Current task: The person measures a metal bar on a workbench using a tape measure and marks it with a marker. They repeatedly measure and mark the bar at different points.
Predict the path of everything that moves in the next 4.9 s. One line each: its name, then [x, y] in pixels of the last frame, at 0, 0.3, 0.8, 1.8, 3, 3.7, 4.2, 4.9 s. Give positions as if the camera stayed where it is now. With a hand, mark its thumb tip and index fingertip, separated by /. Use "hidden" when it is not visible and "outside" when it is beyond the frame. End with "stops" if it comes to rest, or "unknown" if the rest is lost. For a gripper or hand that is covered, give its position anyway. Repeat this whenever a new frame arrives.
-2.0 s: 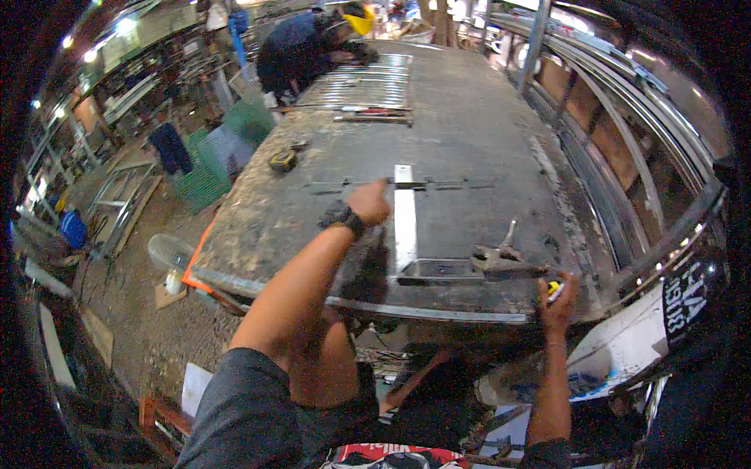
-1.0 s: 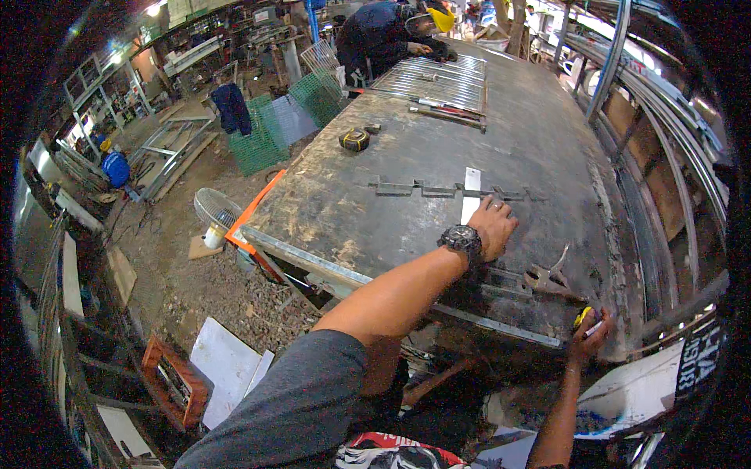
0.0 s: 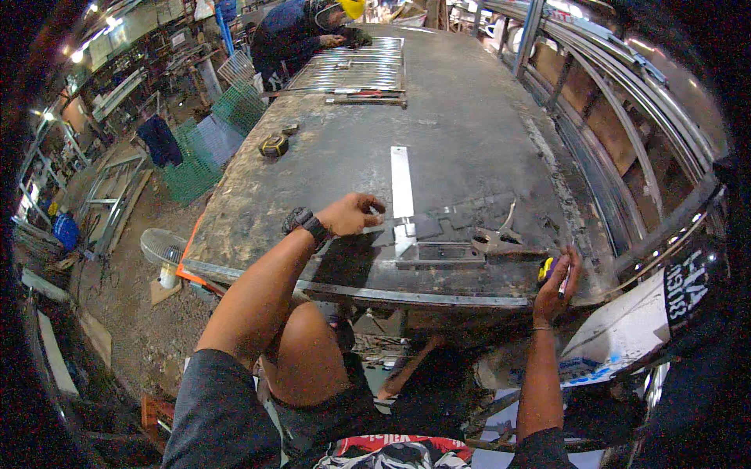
stepped bent metal strip: [420, 223] [411, 232] [395, 223] [407, 211] stops
white marker pen: [564, 281] [505, 267] [423, 227] [406, 232] stops
left hand: [380, 221]/[381, 214] [344, 244]/[344, 221] [345, 241]/[348, 235] [342, 235]/[346, 234] stops
right hand: [564, 259]/[567, 246] [486, 240]/[485, 228] [389, 221]/[400, 223] [376, 221]/[389, 232] stops

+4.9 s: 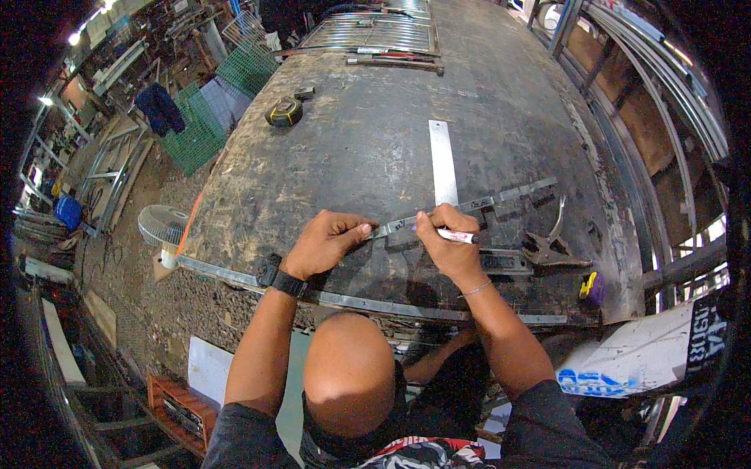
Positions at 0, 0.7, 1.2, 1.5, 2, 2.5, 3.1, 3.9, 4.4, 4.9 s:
white marker pen: [453, 236] [452, 234] [452, 231] [456, 227] [449, 228] [442, 230] [438, 232] [455, 224] [451, 229] [538, 241]
left hand: [370, 229]/[372, 227] [369, 229]/[372, 227] [368, 226]/[371, 224] [369, 226]/[372, 226] [367, 226]/[367, 228] [370, 229]/[368, 233] [372, 228]/[369, 232] [372, 228]/[368, 233] [370, 228]/[366, 232] [346, 227]/[349, 212]
right hand: [417, 216]/[431, 231] [418, 214]/[435, 231] [416, 211]/[427, 215] [418, 209]/[432, 220] [410, 213]/[426, 223] [404, 218]/[419, 226] [402, 219]/[419, 226] [423, 205]/[437, 217] [417, 210]/[432, 222] [524, 210]/[526, 198]

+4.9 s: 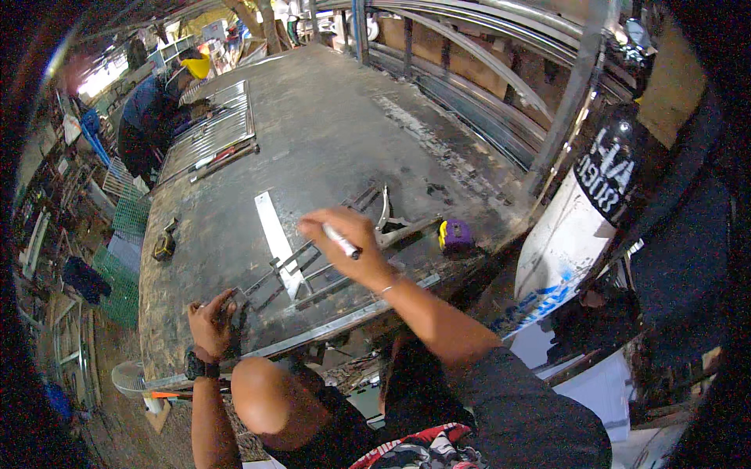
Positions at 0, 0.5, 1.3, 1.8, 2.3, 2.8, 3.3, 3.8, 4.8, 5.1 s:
long stepped bent metal strip: [437, 148] [437, 148] [398, 117] [240, 205] [208, 304] [248, 318] [257, 321] stops
white marker pen: [339, 240] [414, 203] [486, 169] [437, 208] [375, 243] [371, 234] [390, 268] [385, 275] [376, 277] [375, 277]
left hand: [232, 308]/[229, 297] [227, 324]/[218, 304] [415, 363]/[405, 360] [414, 367]/[405, 363] [268, 306]/[246, 278] [271, 314]/[258, 310] [276, 317]/[262, 314] stops
right hand: [309, 228]/[309, 218] [493, 195]/[508, 175] [474, 171]/[481, 160] [409, 223]/[411, 207] [349, 255]/[349, 250] [345, 223]/[337, 235] [356, 266]/[369, 269] [349, 269]/[366, 279] [339, 271]/[356, 281] [339, 273]/[358, 283]

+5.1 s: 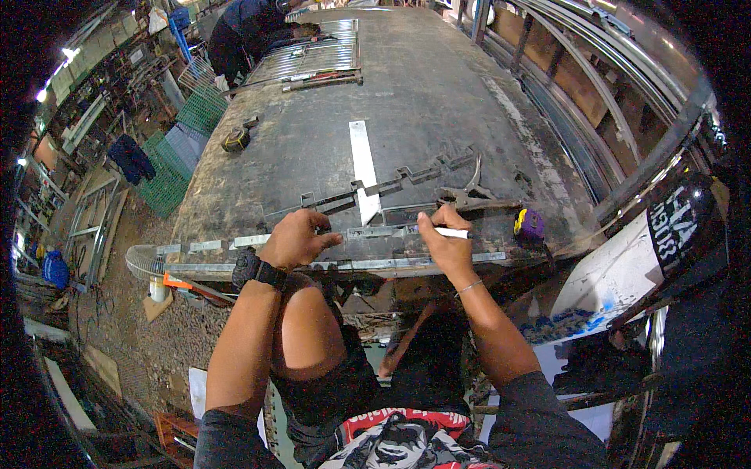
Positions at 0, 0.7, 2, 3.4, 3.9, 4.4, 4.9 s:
long stepped bent metal strip: [317, 237] [319, 233] [374, 191] [515, 75] [518, 117] stops
white marker pen: [451, 232] [476, 226] [486, 260] [535, 149] [554, 173] [536, 187] [508, 215]
small bent metal piece: hidden hidden hidden hidden [524, 182] [522, 180] [460, 213]
left hand: [338, 238]/[324, 228] [338, 234]/[324, 226] [334, 203]/[333, 180] [352, 69]/[319, 12] unknown
right hand: [419, 216]/[432, 231] [464, 208]/[453, 198] [468, 238]/[472, 219] [521, 141]/[534, 128] [550, 170]/[558, 166] [526, 184]/[535, 178] [475, 220]/[486, 206]

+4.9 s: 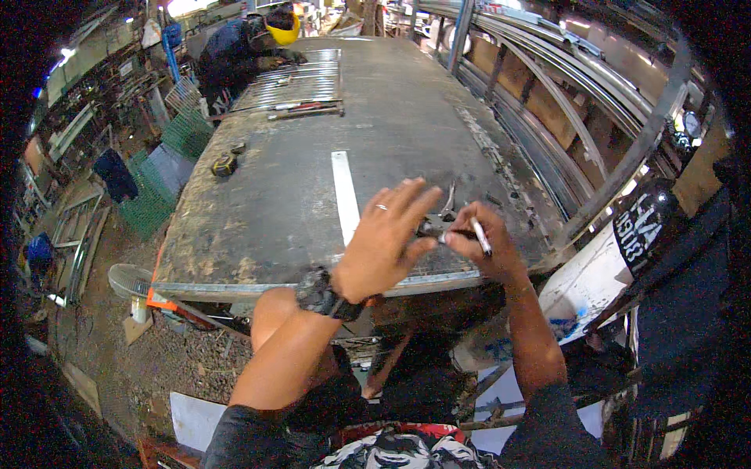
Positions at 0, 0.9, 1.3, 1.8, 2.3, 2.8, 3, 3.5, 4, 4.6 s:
purple and yellow tape measure: [501, 243] [502, 235] [447, 243] [425, 254] [437, 260] [485, 265] [504, 241] [492, 244] [497, 257] [485, 253]
white marker pen: [480, 234] [507, 241] [487, 245] [448, 253] [464, 268] [501, 268] [523, 251] [508, 251] [515, 257] [506, 242]
small bent metal piece: [437, 234] [409, 217] [424, 235] [399, 215] [402, 231] [378, 218] [398, 233] [378, 231] [386, 240] [390, 251]
left hand: [430, 235]/[434, 196] [404, 237]/[408, 220] [449, 271]/[432, 235] [420, 241]/[407, 219] [418, 254]/[407, 241] [385, 240]/[388, 227] [390, 240]/[398, 243] [388, 242]/[393, 237] [375, 246]/[388, 235] [383, 244]/[386, 255]
right hand: [450, 241]/[460, 227] [490, 231]/[505, 218] [479, 235]/[448, 223] [462, 226]/[416, 227] [432, 265]/[434, 232] [477, 267]/[470, 251] [497, 243]/[491, 227] [483, 251]/[479, 231] [487, 263]/[480, 249] [481, 260]/[472, 252]

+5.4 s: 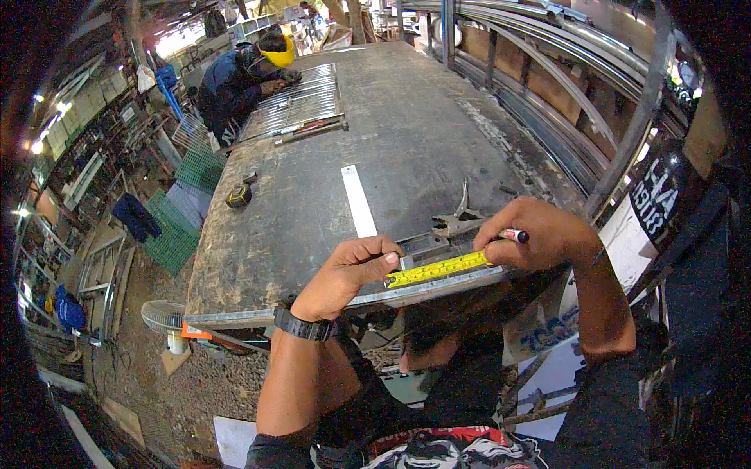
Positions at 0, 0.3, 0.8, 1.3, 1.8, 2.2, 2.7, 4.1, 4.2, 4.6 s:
purple and yellow tape measure: [494, 251] [495, 251] [494, 252] [494, 253] [513, 226] [513, 227] [513, 230] [500, 227] stops
white marker pen: [512, 236] [513, 236] [512, 236] [511, 237] [520, 232] [516, 235] [531, 243] [435, 281] [437, 283] [439, 295]
small bent metal piece: [406, 263] [407, 262] [406, 263] [405, 264] [382, 236] [394, 240] [402, 263] [388, 278] [389, 279] [392, 283]
left hand: [396, 261]/[401, 268] [397, 260]/[402, 267] [397, 260]/[402, 269] [396, 261]/[401, 271] [385, 251]/[381, 234] [398, 256]/[390, 237] [402, 271]/[400, 256] [394, 292]/[385, 274] stops
right hand: [491, 256]/[485, 252] [491, 256]/[486, 252] [492, 257]/[487, 253] [489, 259]/[483, 253] [504, 228]/[505, 213] [503, 228]/[516, 207] [513, 218]/[517, 205] [413, 271]/[414, 265] [413, 274]/[417, 269] [405, 285]/[416, 287]

